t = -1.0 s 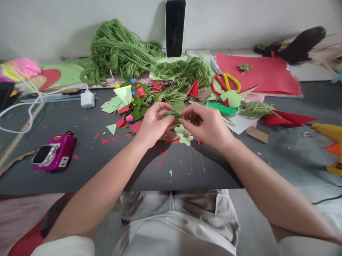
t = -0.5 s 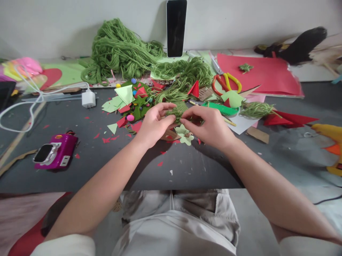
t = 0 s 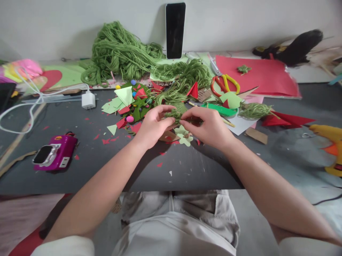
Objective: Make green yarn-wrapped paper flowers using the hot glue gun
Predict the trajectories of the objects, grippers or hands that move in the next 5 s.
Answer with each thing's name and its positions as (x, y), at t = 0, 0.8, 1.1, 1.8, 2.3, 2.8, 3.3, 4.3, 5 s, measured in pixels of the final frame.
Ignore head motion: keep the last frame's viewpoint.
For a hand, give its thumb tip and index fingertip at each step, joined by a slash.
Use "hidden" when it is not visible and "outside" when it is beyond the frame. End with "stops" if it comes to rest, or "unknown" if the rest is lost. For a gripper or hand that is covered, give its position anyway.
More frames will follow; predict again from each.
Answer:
small green yarn-wrapped flower: (176, 117) (149, 102) (144, 98) (146, 98) (154, 101) (131, 90) (156, 104) (166, 104) (172, 109)
left hand: (176, 120)/(175, 110) (146, 105)/(144, 96) (143, 102)/(140, 94) (145, 101)/(141, 91) (153, 104)/(150, 94) (131, 96)/(127, 86) (156, 107)/(153, 97) (164, 109)/(163, 99) (169, 111)/(167, 101)
right hand: (183, 123)/(182, 124) (194, 112)/(193, 112) (197, 108)/(196, 109) (190, 124)/(189, 120) (169, 126)/(170, 125) (185, 111)/(190, 118) (176, 121)/(176, 104) (180, 116)/(192, 129) (182, 110)/(182, 109)

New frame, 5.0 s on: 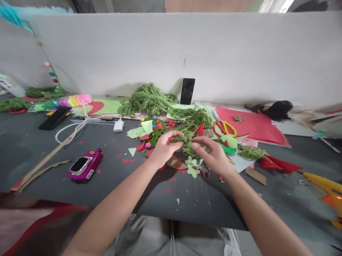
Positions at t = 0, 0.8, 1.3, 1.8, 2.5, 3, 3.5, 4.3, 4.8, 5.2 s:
small green yarn-wrapped flower: (185, 142) (188, 145) (186, 149) (179, 142) (172, 135) (167, 127) (169, 129) (162, 122) (174, 132) (184, 141)
red and yellow handled scissors: (222, 125) (222, 125) (222, 125) (222, 125) (230, 118) (210, 152) (188, 160) (208, 152) (223, 124) (224, 126)
left hand: (184, 143)/(182, 135) (190, 150)/(186, 142) (189, 150)/(186, 147) (181, 144)/(179, 142) (174, 137)/(173, 135) (165, 129)/(166, 126) (166, 130)/(167, 126) (164, 125)/(160, 122) (177, 133)/(173, 130) (184, 140)/(181, 136)
right hand: (193, 144)/(193, 143) (188, 148)/(195, 154) (188, 150)/(190, 154) (222, 128)/(220, 130) (223, 107)/(224, 105) (214, 148)/(206, 165) (188, 153)/(185, 175) (202, 157)/(211, 158) (226, 122)/(226, 119) (187, 143)/(187, 140)

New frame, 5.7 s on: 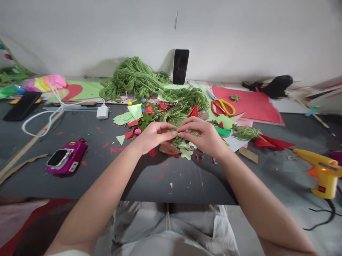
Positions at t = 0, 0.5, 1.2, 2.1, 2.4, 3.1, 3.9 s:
small green yarn-wrapped flower: (177, 132) (177, 132) (174, 133) (178, 132) (178, 132) (176, 135) (189, 167)
left hand: (180, 134)/(179, 132) (179, 139)/(182, 129) (176, 140)/(177, 131) (183, 138)/(178, 131) (179, 137)/(177, 129) (179, 136)/(175, 130) (189, 164)/(189, 155)
right hand: (178, 134)/(177, 133) (178, 134)/(183, 133) (178, 137)/(178, 138) (174, 138)/(186, 139) (177, 140)/(183, 138) (177, 136)/(178, 136) (190, 160)/(192, 157)

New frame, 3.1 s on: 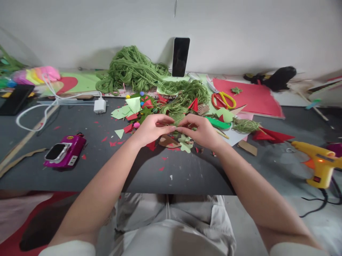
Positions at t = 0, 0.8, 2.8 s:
small green yarn-wrapped flower: (176, 128) (188, 160) (189, 160)
yellow hot glue gun: (320, 160) (320, 160) (218, 159)
left hand: (178, 129)/(175, 123) (188, 157)/(189, 148) (187, 156)/(185, 153)
right hand: (177, 129)/(178, 130) (189, 153)/(192, 150) (216, 167)/(242, 175)

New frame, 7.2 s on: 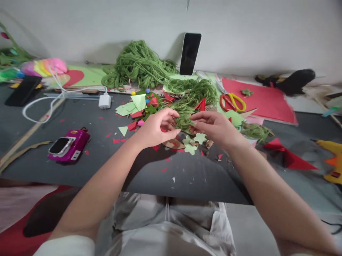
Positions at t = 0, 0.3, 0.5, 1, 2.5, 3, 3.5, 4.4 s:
small green yarn-wrapped flower: (184, 122) (184, 124) (181, 127) (177, 131) stops
left hand: (181, 133)/(178, 119) (177, 129)/(177, 122) (177, 129)/(175, 125) (173, 130)/(171, 127) (173, 133)/(172, 131) (173, 133)/(172, 132) (175, 134)/(173, 132) (175, 132)/(173, 129)
right hand: (189, 124)/(189, 122) (191, 127)/(191, 125) (188, 127)/(188, 127) (185, 132)/(182, 132) (191, 140)/(188, 133) (190, 139)/(186, 135) (188, 139)/(184, 138) (186, 138)/(179, 140)

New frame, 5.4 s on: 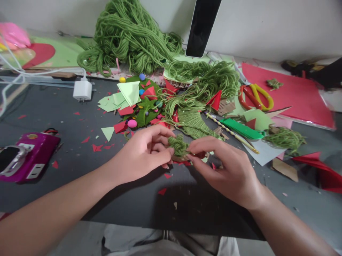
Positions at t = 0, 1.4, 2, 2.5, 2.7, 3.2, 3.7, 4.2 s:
small green yarn-wrapped flower: (178, 146) (178, 150) (177, 144) (177, 143) (177, 143) (183, 152) (192, 175) (192, 179)
left hand: (178, 150)/(174, 140) (177, 158)/(180, 144) (178, 151)/(174, 138) (177, 145)/(175, 136) (177, 147)/(174, 137) (173, 154)/(181, 150) (183, 178)/(187, 183) (179, 190)/(190, 180)
right hand: (195, 155)/(191, 157) (190, 152)/(187, 154) (191, 156)/(181, 152) (193, 158)/(181, 151) (195, 153)/(187, 151) (199, 149)/(192, 142) (200, 152)/(196, 152) (203, 156)/(200, 159)

